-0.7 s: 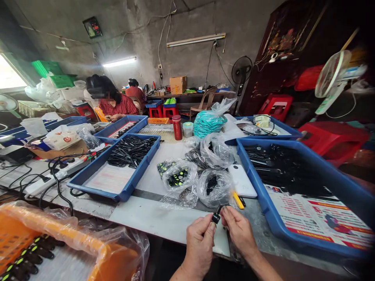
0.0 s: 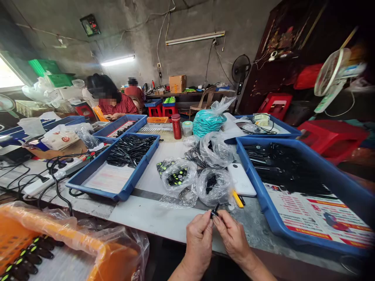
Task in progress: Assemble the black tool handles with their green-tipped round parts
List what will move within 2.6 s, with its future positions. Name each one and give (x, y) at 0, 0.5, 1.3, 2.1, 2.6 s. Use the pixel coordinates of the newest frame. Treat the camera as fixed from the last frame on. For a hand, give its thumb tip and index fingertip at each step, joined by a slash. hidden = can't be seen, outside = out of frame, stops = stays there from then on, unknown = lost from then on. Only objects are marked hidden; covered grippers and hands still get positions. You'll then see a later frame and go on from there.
black two-armed tool with green dot: (213, 214) (212, 213) (201, 216) (205, 217) (206, 216)
left hand: (212, 220)/(216, 210) (213, 217)/(218, 213) (202, 207)/(204, 209) (206, 218)/(201, 230) (208, 217)/(198, 230)
right hand: (214, 217)/(214, 223) (213, 211)/(216, 226) (201, 228)/(205, 241) (210, 232)/(220, 244) (215, 230)/(228, 242)

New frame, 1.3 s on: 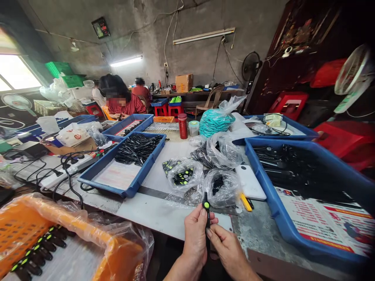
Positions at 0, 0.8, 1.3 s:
left hand: (208, 208)/(211, 210) (213, 218)/(207, 230) (215, 218)/(204, 230)
right hand: (207, 228)/(211, 242) (216, 233)/(227, 247) (223, 232)/(235, 244)

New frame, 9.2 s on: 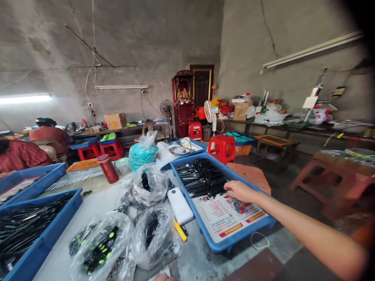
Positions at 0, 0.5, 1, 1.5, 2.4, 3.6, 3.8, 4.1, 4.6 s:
flat black tool handle: (220, 191) (219, 194) (225, 200) outside outside outside outside outside outside
right hand: (229, 190)/(227, 193) (227, 193)/(227, 199) (218, 191)/(223, 198) (163, 278)/outside (155, 228)/(155, 235) outside outside outside outside

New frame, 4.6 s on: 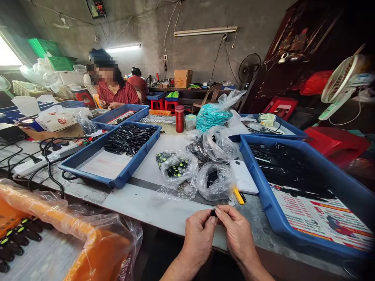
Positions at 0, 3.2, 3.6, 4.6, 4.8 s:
flat black tool handle: (212, 215) hidden (203, 217) (212, 221) (212, 221)
slim black lever arm: hidden (130, 153) (182, 170) (218, 216) (218, 215)
left hand: (215, 218)/(222, 222) (136, 143)/(137, 145) (187, 170)/(180, 179) (231, 213)/(222, 223) (229, 213)/(221, 223)

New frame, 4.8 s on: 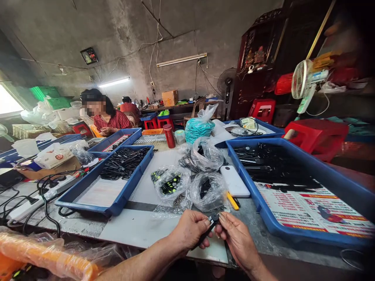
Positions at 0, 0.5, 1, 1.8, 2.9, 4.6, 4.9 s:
flat black tool handle: (205, 233) (205, 232) (207, 229) (211, 228) (219, 217) hidden hidden
left hand: (217, 221)/(213, 234) (215, 221)/(212, 235) (214, 221)/(209, 235) (214, 225)/(211, 241) (217, 221)/(219, 219) unknown
right hand: (218, 214)/(217, 227) (217, 214)/(215, 228) (217, 214)/(216, 228) (216, 221)/(219, 232) (231, 211)/(226, 227) unknown

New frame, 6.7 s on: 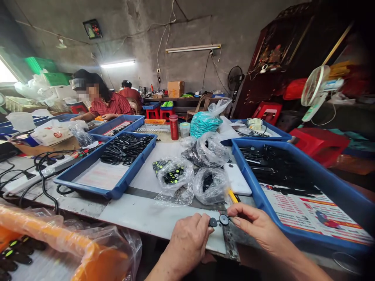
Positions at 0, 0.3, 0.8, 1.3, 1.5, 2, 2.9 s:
flat black tool handle: (212, 223) (214, 227) (218, 234) (218, 236) (218, 234) (204, 221) (197, 216)
round black part with stem: (224, 220) (224, 225) (223, 233) (222, 235) (222, 234) (208, 220) (200, 215)
left hand: (208, 229)/(209, 227) (211, 234)/(212, 231) (214, 240)/(213, 238) (210, 238)/(212, 239) (211, 237)/(212, 237) (202, 226)/(202, 225) (197, 222)/(193, 220)
right hand: (230, 217)/(230, 218) (231, 224)/(229, 227) (230, 235)/(221, 232) (227, 238)/(218, 242) (226, 236)/(216, 237) (220, 218)/(213, 216) (188, 189)/(188, 196)

